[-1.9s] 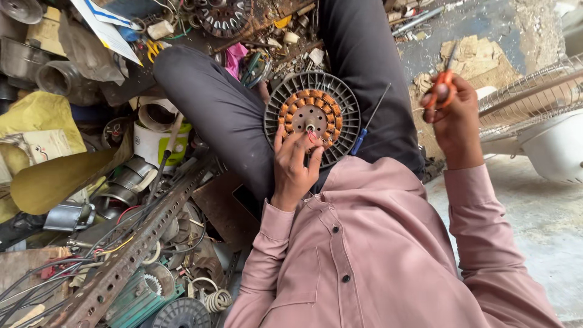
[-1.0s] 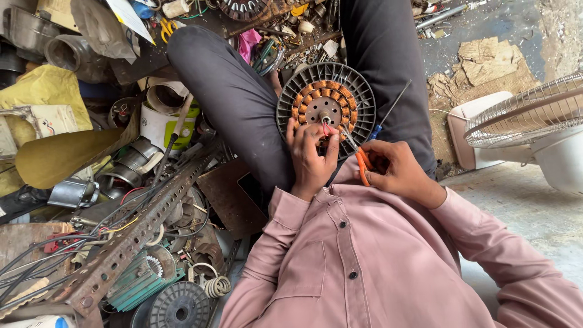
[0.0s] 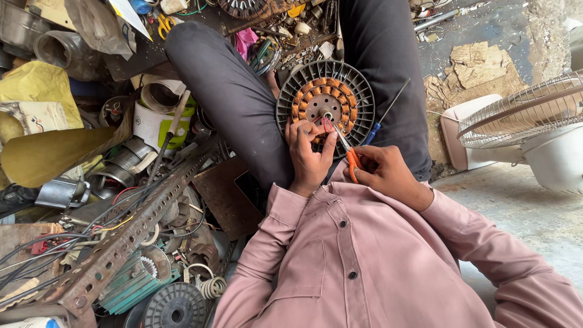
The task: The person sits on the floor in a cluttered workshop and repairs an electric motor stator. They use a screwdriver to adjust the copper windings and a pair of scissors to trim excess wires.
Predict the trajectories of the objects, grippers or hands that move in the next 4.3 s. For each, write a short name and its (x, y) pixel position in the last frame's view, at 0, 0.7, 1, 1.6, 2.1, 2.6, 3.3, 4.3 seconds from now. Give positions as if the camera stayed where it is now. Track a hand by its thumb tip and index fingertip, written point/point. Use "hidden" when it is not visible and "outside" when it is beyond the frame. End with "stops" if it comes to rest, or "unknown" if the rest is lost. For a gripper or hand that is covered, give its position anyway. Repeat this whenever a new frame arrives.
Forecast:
orange-handled scissors: (349, 151) (355, 151) (355, 147) (358, 148) (466, 77) (450, 82) (400, 112) (381, 119)
left hand: (334, 133)/(319, 130) (338, 132)/(323, 127) (337, 131)/(320, 127) (337, 131)/(320, 128) (331, 134)/(321, 129) (334, 141)/(331, 132) (323, 139)/(328, 127) (332, 138)/(332, 129)
right hand: (350, 171)/(349, 153) (356, 169)/(348, 158) (359, 167)/(357, 147) (363, 164)/(361, 149) (440, 93)/(457, 77) (430, 100)/(447, 89) (386, 130)/(396, 110) (388, 137)/(402, 131)

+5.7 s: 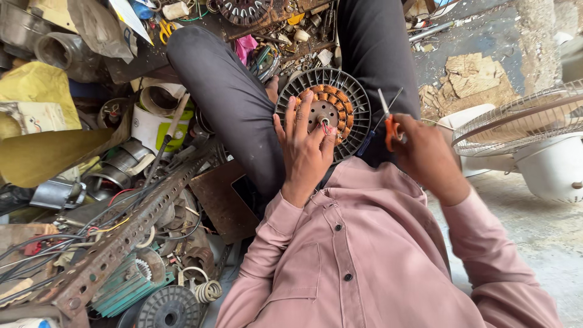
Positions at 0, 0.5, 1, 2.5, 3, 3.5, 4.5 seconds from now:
orange-handled scissors: (389, 120) (362, 152) (353, 152) (351, 148) (349, 147) (351, 148) (354, 148)
right hand: (390, 140)/(393, 117) (366, 177)/(366, 157) (349, 177)/(353, 160) (346, 167)/(352, 156) (345, 166)/(351, 154) (348, 169)/(354, 157) (350, 168)/(355, 154)

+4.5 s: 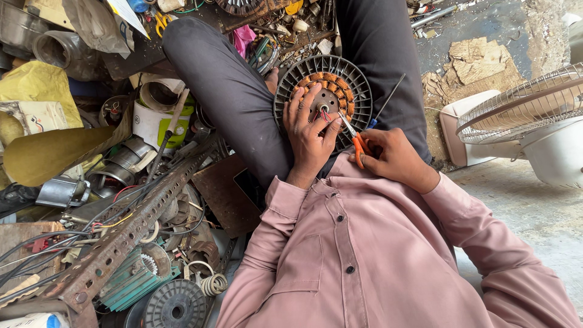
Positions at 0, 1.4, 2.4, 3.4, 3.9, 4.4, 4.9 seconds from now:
orange-handled scissors: (355, 138) (480, 69) (413, 88) (370, 141) (364, 136) (363, 136) (358, 140)
left hand: (342, 119)/(336, 117) (334, 121)/(334, 116) (330, 123)/(338, 120) (336, 122)/(335, 120) (331, 116)/(333, 114) (334, 118)/(332, 114) (334, 126)/(330, 124)
right hand: (352, 158)/(357, 144) (477, 67)/(465, 66) (400, 109)/(412, 96) (390, 158)/(374, 154) (377, 151)/(366, 149) (373, 153)/(365, 151) (367, 157)/(357, 148)

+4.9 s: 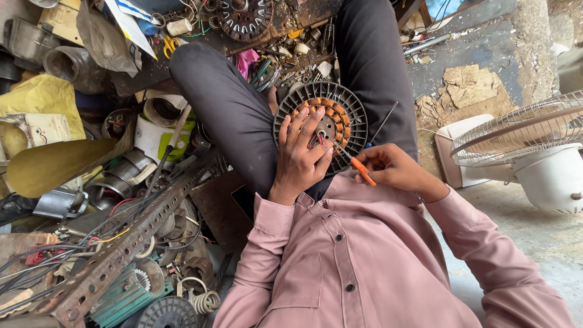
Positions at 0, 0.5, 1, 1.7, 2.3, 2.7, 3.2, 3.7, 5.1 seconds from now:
orange-handled scissors: (354, 161) (393, 141) (368, 151) (354, 152) (355, 151) (370, 163) (381, 151) (367, 141) (364, 141)
left hand: (331, 148)/(327, 146) (330, 151)/(327, 146) (332, 149)/(329, 145) (332, 151)/(330, 147) (338, 149)/(332, 145) (355, 140)/(334, 144) (345, 144)/(333, 147) stops
right hand: (362, 178)/(353, 169) (399, 167)/(393, 145) (377, 171)/(374, 149) (361, 168)/(362, 152) (359, 169)/(362, 148) (379, 182)/(377, 162) (388, 171)/(387, 150) (386, 155)/(371, 138) (380, 157)/(370, 140)

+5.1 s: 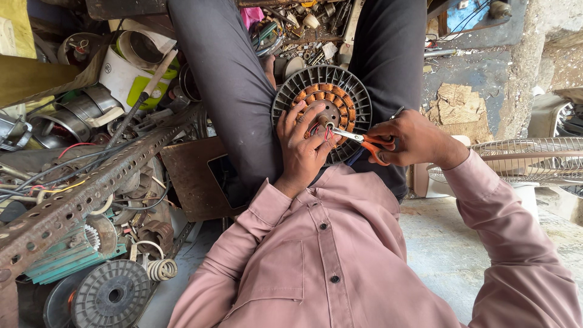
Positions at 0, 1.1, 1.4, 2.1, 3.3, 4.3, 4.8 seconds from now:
orange-handled scissors: (363, 139) (364, 139) (364, 139) (361, 139) (363, 139) (424, 125) (385, 141)
left hand: (338, 139)/(330, 138) (338, 138)/(328, 137) (338, 138)/(329, 136) (337, 139)/(329, 135) (338, 138)/(329, 134) (343, 128)/(336, 125) (149, 116)/(115, 108)
right hand: (374, 159)/(368, 140) (375, 159)/(369, 138) (375, 158)/(369, 139) (372, 158)/(368, 142) (371, 159)/(369, 142) (411, 138)/(425, 134) (376, 162)/(395, 155)

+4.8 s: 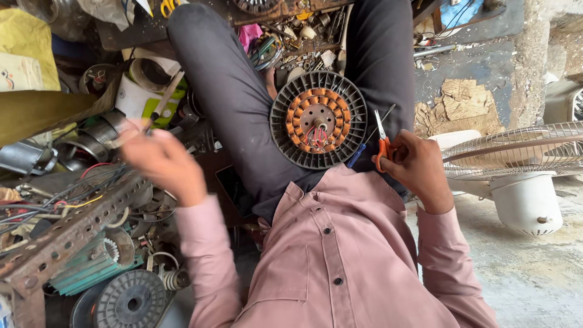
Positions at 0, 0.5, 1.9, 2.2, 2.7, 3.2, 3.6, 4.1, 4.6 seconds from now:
left hand: (156, 132)/(125, 126) (318, 152)/(311, 139) (318, 149)/(321, 138) (310, 142)/(311, 134) (317, 144)/(319, 138) (319, 143)/(320, 139) stops
right hand: (377, 161)/(395, 153) (374, 161)/(390, 152) (374, 159)/(389, 152) (374, 159)/(390, 153) (353, 164)/(351, 157) (332, 145)/(330, 149) (330, 149)/(331, 149) (333, 150)/(332, 142) (328, 156)/(326, 153)

